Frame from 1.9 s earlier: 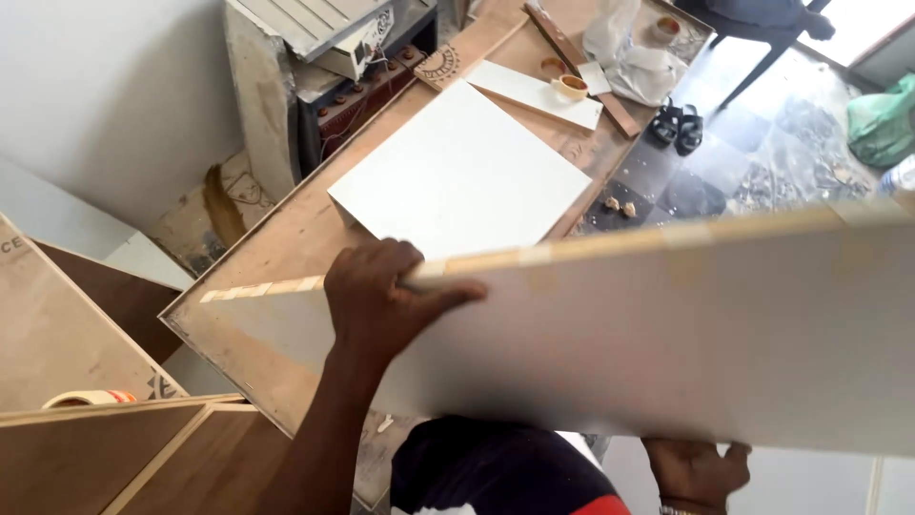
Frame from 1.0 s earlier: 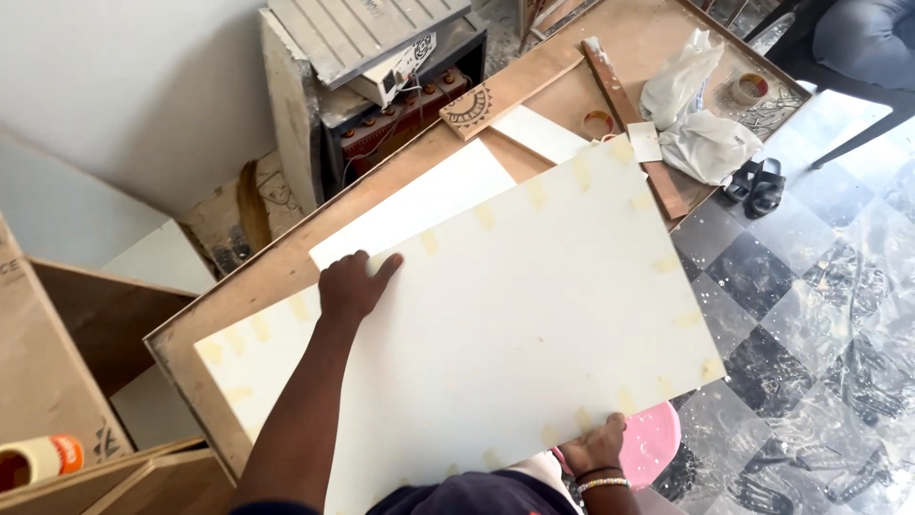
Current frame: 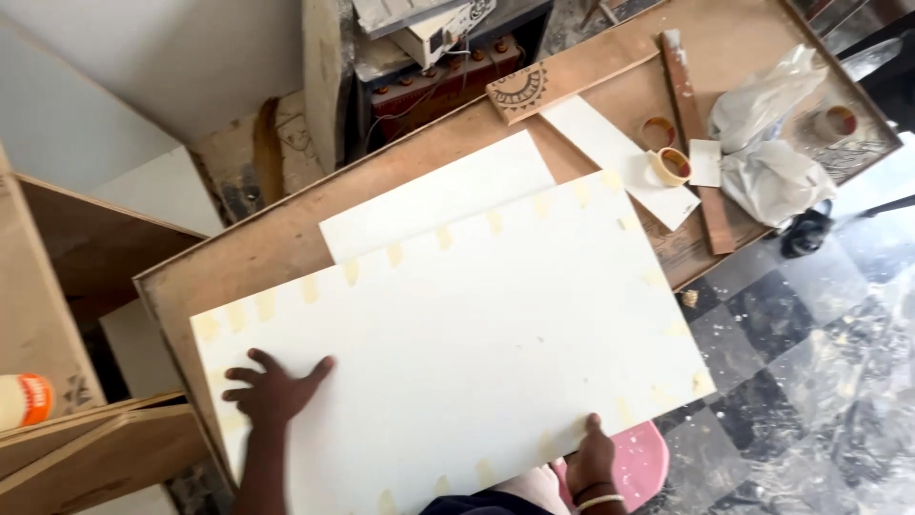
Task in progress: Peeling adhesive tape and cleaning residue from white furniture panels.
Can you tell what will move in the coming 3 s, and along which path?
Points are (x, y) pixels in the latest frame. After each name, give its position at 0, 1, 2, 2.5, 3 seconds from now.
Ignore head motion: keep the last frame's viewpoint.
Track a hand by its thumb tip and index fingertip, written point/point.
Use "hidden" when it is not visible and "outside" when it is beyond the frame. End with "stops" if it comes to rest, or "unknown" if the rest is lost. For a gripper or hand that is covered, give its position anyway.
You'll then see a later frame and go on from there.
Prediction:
large white panel with taped edges: (450, 358) (463, 295) (473, 280) (478, 277) (472, 271)
left hand: (323, 361)/(243, 353) (288, 348)/(259, 380) (298, 349)/(285, 382) (300, 349)/(286, 381) (285, 350)/(264, 383)
right hand: (595, 413)/(582, 418) (668, 233)/(682, 244) (678, 211)/(692, 227) (681, 205)/(692, 219) (682, 204)/(680, 224)

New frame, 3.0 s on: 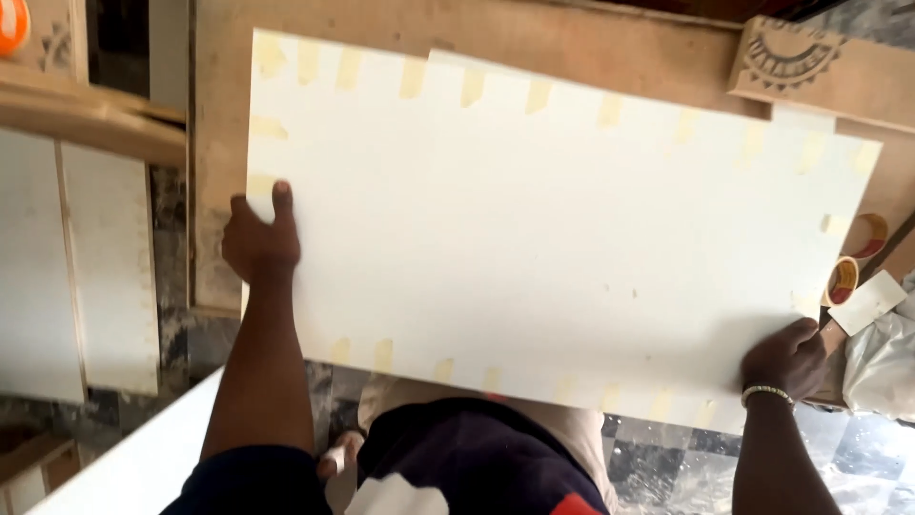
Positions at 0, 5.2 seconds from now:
large white panel with taped edges: (536, 236) (561, 276)
left hand: (289, 184)/(250, 202) (253, 222)/(236, 172)

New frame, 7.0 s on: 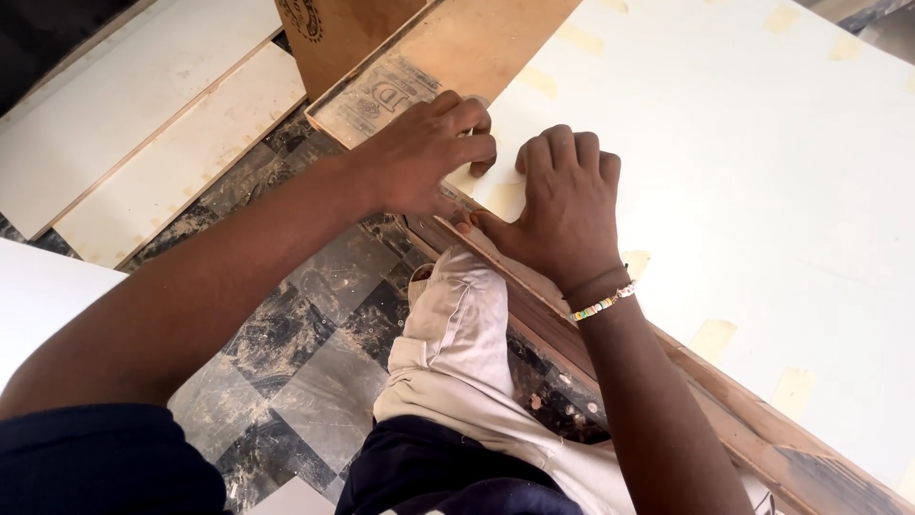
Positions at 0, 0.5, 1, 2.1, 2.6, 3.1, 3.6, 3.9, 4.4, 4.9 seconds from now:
masking tape strip: hidden hidden hidden hidden (426, 164) (413, 165) (379, 227) hidden hidden hidden
left hand: (457, 227)/(472, 172) (455, 219)/(474, 172) (452, 203)/(465, 179) (457, 183)/(466, 178) (402, 140)/(406, 154) (434, 167)/(426, 161) (381, 175)/(382, 171) (460, 164)/(461, 146) (455, 216)/(465, 146) (454, 170)/(459, 152)
right hand: (477, 219)/(527, 177) (471, 216)/(531, 189) (476, 217)/(528, 189) (481, 226)/(527, 198) (482, 231)/(529, 202) (482, 229)/(530, 195) (485, 228)/(530, 188) stops

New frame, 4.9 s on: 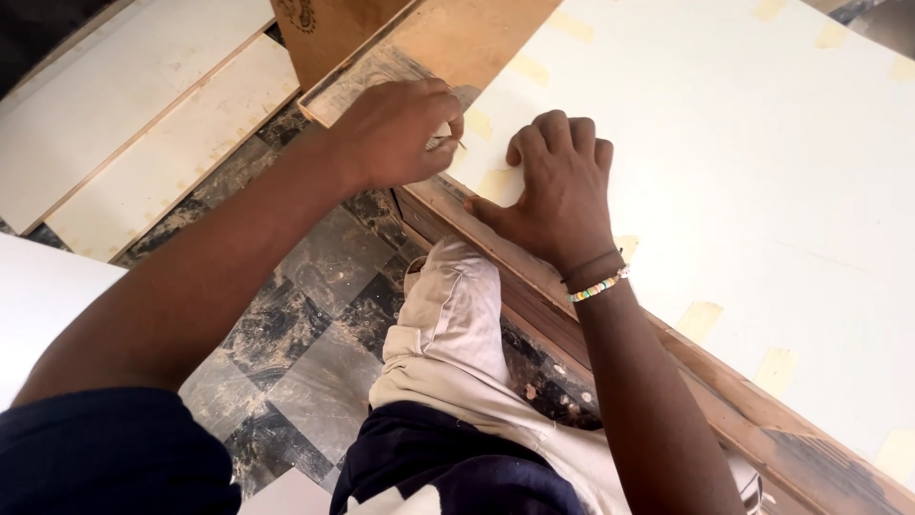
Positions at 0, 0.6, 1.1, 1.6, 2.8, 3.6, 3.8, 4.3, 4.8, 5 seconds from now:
masking tape strip: (448, 146) (433, 182) (432, 197) (442, 243) (472, 235) hidden hidden hidden hidden hidden
masking tape strip: (496, 183) (496, 183) (496, 183) (496, 183) (496, 183) (496, 183) (496, 183) (496, 183) (483, 203) (475, 228)
left hand: (440, 150)/(445, 132) (422, 205)/(411, 182) (415, 225)/(410, 203) (436, 234)/(431, 248) (466, 214)/(466, 236) (486, 113)/(500, 70) (622, 18)/(632, 46) (639, 40)/(623, 59) (654, 19)/(621, 57) (647, 17)/(616, 59)
right hand: (477, 206)/(517, 164) (477, 207)/(517, 165) (474, 207)/(521, 169) (501, 200)/(530, 181) (483, 206)/(506, 197) (489, 236)/(546, 192) (481, 231)/(548, 199) (511, 226)/(548, 207) (535, 215)/(549, 222) (525, 256)/(530, 262)

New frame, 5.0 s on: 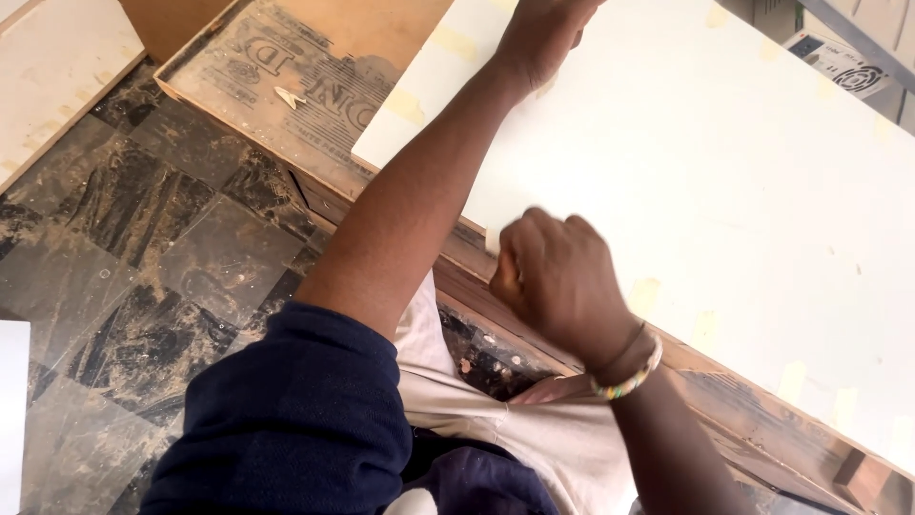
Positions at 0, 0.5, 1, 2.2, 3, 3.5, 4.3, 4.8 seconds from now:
masking tape strip: hidden (568, 242) (568, 242) (568, 242) (568, 242) (567, 247) (570, 237) (559, 264)
left hand: outside/(575, 26) outside/(554, 30) (563, 19)/(573, 30) (594, 15)/(566, 20) (605, 8)/(576, 30) (619, 13)/(584, 26) (613, 21)/(567, 31) (605, 19)/(560, 33)
right hand: (508, 250)/(515, 257) (500, 269)/(482, 271) (505, 274)/(503, 301) (540, 204)/(594, 168) (554, 241)/(601, 236) (590, 228)/(592, 239) (567, 230)/(585, 218) (630, 276)/(647, 268)

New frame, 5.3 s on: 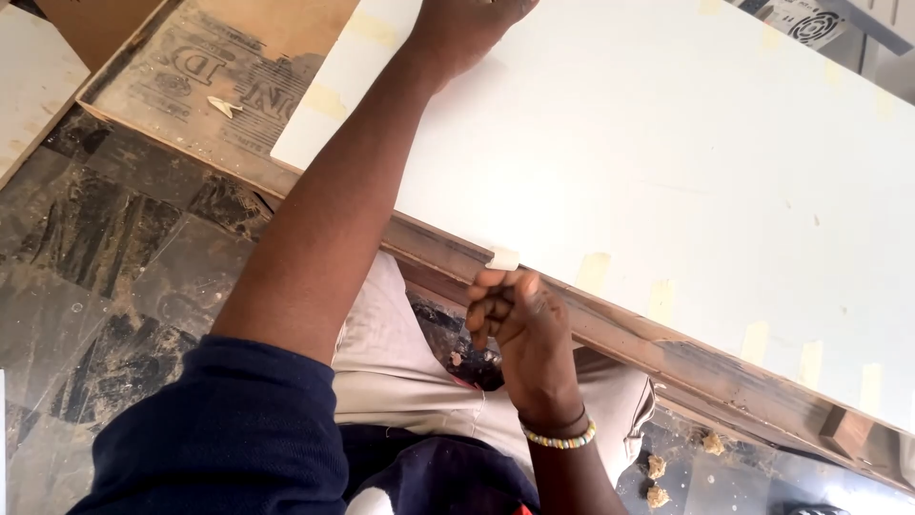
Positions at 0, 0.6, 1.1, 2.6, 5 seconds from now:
masking tape strip: (503, 260) (497, 279) (492, 292) hidden hidden
masking tape strip: (592, 272) (592, 272) (592, 272) hidden (468, 316)
right hand: (526, 278)/(484, 286) (506, 296)/(484, 323) (494, 314)/(478, 346) (475, 76)/(497, 83) (479, 353)/(487, 361)

